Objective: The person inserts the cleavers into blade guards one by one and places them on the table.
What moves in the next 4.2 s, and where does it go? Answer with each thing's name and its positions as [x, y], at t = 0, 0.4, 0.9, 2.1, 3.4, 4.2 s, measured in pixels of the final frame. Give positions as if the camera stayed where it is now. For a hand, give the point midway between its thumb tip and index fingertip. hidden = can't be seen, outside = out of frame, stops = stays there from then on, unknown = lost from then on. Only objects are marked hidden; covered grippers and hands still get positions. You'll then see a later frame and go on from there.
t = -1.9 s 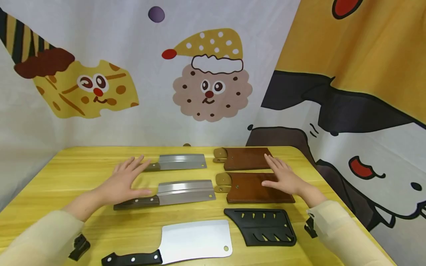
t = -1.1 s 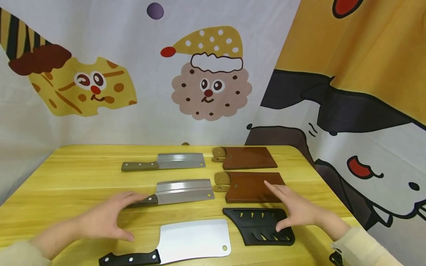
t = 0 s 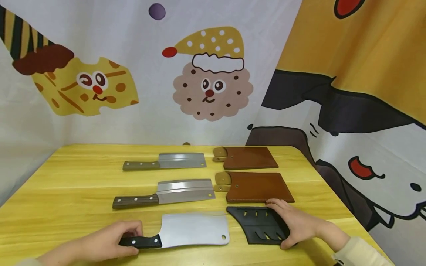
cleaver with black handle: [172, 232] [171, 225] [175, 201] [176, 209] [172, 216] [175, 199]
black plastic blade guard: [262, 225] [260, 218] [256, 196] [255, 191] [253, 200] [249, 202]
left hand: [139, 250] [135, 240] [144, 216] [142, 219] [139, 223] [146, 210]
right hand: [272, 226] [271, 218] [267, 198] [266, 194] [265, 201] [260, 206]

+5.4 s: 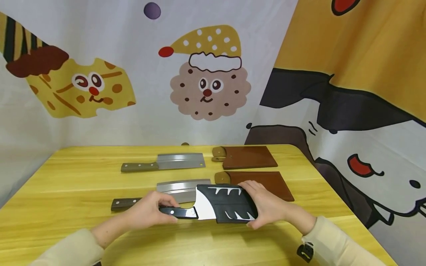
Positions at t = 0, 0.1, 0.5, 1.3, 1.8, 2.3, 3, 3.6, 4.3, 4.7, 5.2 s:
cleaver with black handle: [205, 210] [204, 210] [206, 212] [208, 235] stops
black plastic blade guard: [230, 203] [230, 204] [232, 206] [235, 227] [241, 228] stops
cleaver with dark brown wooden handle: [166, 190] [166, 190] [166, 190] [166, 190] [166, 190] [165, 195] [166, 193] [165, 191] [168, 182] stops
brown leather blade guard: [261, 179] [261, 179] [261, 179] [261, 179] [261, 179] [254, 187] [253, 185] [253, 182] [252, 182] [251, 182] [248, 181]
left hand: [180, 218] [179, 219] [180, 222] [162, 235] [147, 202] [139, 202] [141, 205] [139, 199] [141, 189] stops
right hand: [243, 206] [243, 206] [244, 207] [247, 227] [257, 198] [267, 186] [262, 188] [264, 185] [262, 184] [260, 184] [258, 184]

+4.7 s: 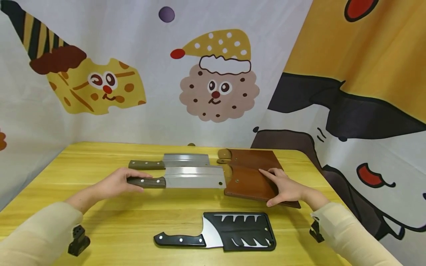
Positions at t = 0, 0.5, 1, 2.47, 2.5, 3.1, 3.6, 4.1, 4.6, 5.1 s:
cleaver with dark brown wooden handle: [174, 179] [172, 179] [180, 179] [197, 184] [196, 184] [194, 185] [191, 190] stops
brown leather blade guard: [256, 184] [254, 184] [246, 185] [231, 184] [231, 184] [227, 186] [224, 192] stops
left hand: [148, 185] [145, 184] [155, 185] [190, 186] [190, 186] [192, 188] [189, 191] [174, 170] [158, 158] [153, 160]
right hand: [265, 188] [263, 187] [256, 187] [239, 185] [238, 185] [233, 187] [230, 191] [245, 167] [256, 157] [255, 160]

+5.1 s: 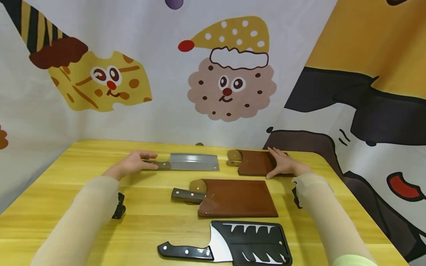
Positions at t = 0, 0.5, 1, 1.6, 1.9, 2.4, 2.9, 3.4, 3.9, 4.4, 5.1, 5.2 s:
cleaver with olive-brown wooden handle: [177, 163] [177, 162] [176, 161] [177, 155] [183, 155] [188, 156] [191, 157] [203, 159] [207, 159] [209, 163] [205, 159] [204, 159]
brown leather blade guard: [262, 163] [261, 165] [261, 167] [269, 166] [266, 169] [265, 168] [262, 168] [251, 166] [246, 166] [240, 170] [233, 162] [231, 162]
left hand: [158, 161] [158, 167] [157, 166] [156, 160] [162, 158] [165, 158] [168, 159] [184, 161] [189, 159] [198, 163] [193, 159] [192, 159]
right hand: [269, 163] [267, 166] [267, 169] [276, 167] [272, 167] [270, 167] [266, 166] [254, 163] [251, 163] [243, 167] [237, 161] [235, 161]

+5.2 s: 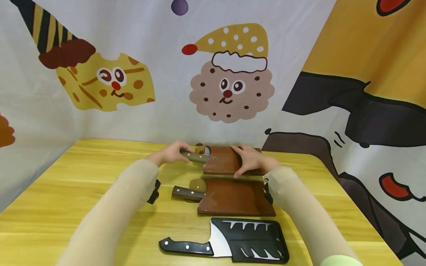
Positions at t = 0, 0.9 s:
brown leather blade guard: [231, 160] [222, 158]
right hand: [234, 161] [225, 159]

